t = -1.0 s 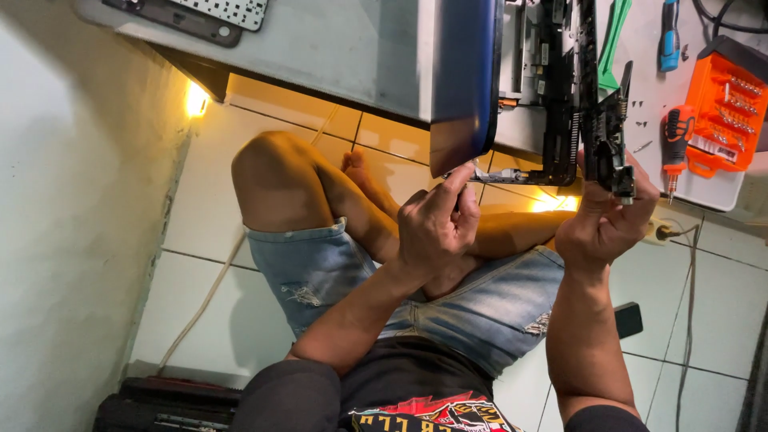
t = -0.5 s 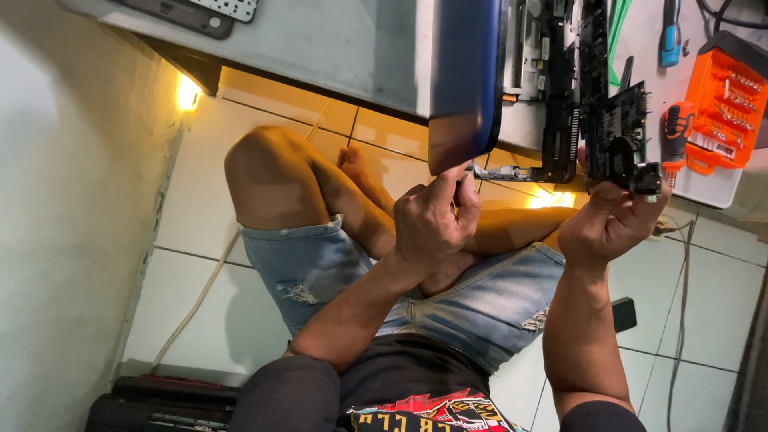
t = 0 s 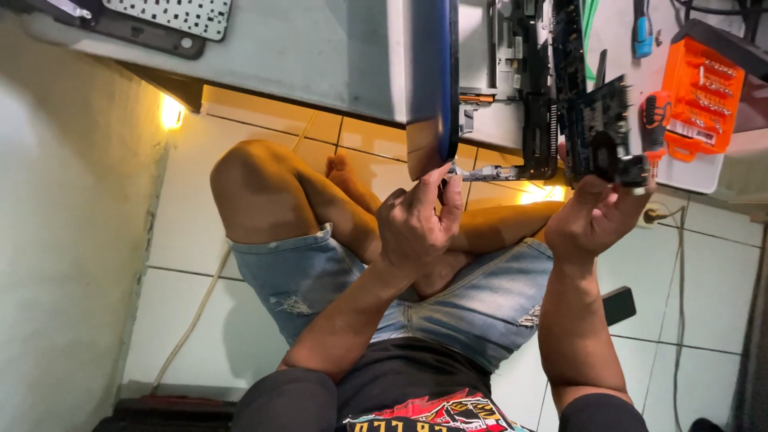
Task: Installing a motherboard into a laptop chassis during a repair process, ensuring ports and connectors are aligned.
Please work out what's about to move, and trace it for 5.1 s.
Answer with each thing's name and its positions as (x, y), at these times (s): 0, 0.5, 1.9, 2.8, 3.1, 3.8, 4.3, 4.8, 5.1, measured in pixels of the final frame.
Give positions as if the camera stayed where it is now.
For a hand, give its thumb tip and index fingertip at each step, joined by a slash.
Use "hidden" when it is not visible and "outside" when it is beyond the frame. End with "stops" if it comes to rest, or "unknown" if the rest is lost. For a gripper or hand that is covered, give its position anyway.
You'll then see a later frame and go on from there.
blue laptop motherboard: (583, 91) (530, 85) (523, 53) (527, 62) (534, 68) (551, 86) (551, 81) (557, 68) (546, 68)
open laptop chassis with blue lid: (478, 72) (467, 70) (470, 72) (472, 68) (447, 65) (436, 60) (445, 60) (437, 53) (441, 48)
left hand: (456, 180)/(449, 165) (445, 196)/(444, 169) (476, 193)/(461, 177) (472, 225)/(466, 203) (497, 178)/(487, 142) (461, 142)/(460, 141) (425, 175)/(403, 160) (408, 173)/(400, 170) (418, 181)/(410, 186)
right hand: (595, 181)/(623, 159) (504, 178)/(501, 158) (478, 149)/(469, 147) (484, 202)/(479, 152) (498, 168)/(483, 152) (523, 178)/(564, 101) (516, 184)/(556, 120) (533, 177)/(573, 124) (522, 174)/(559, 127)

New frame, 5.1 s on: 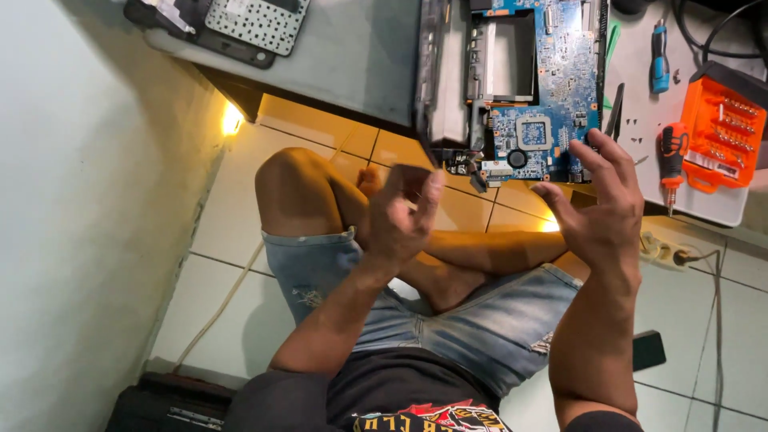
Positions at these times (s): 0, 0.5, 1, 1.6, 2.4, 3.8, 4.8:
blue laptop motherboard: (562, 91) (501, 104) (470, 117) (472, 133) (454, 92) (447, 81) (397, 87)
open laptop chassis with blue lid: (470, 74) (433, 61) (409, 59) (461, 51) (458, 11) (450, 22) (450, 22)
left hand: (441, 180)/(434, 186) (440, 181)/(414, 161) (388, 170)/(371, 186) (372, 123)/(359, 114) (372, 101)/(350, 90) (366, 115)/(362, 100) (370, 94)/(360, 78)
right hand: (538, 185)/(574, 143) (463, 221)/(480, 185) (541, 61)/(553, 47) (566, 135)/(589, 127) (377, 62)/(383, 82) (384, 84)/(380, 105) (391, 80)/(393, 103)

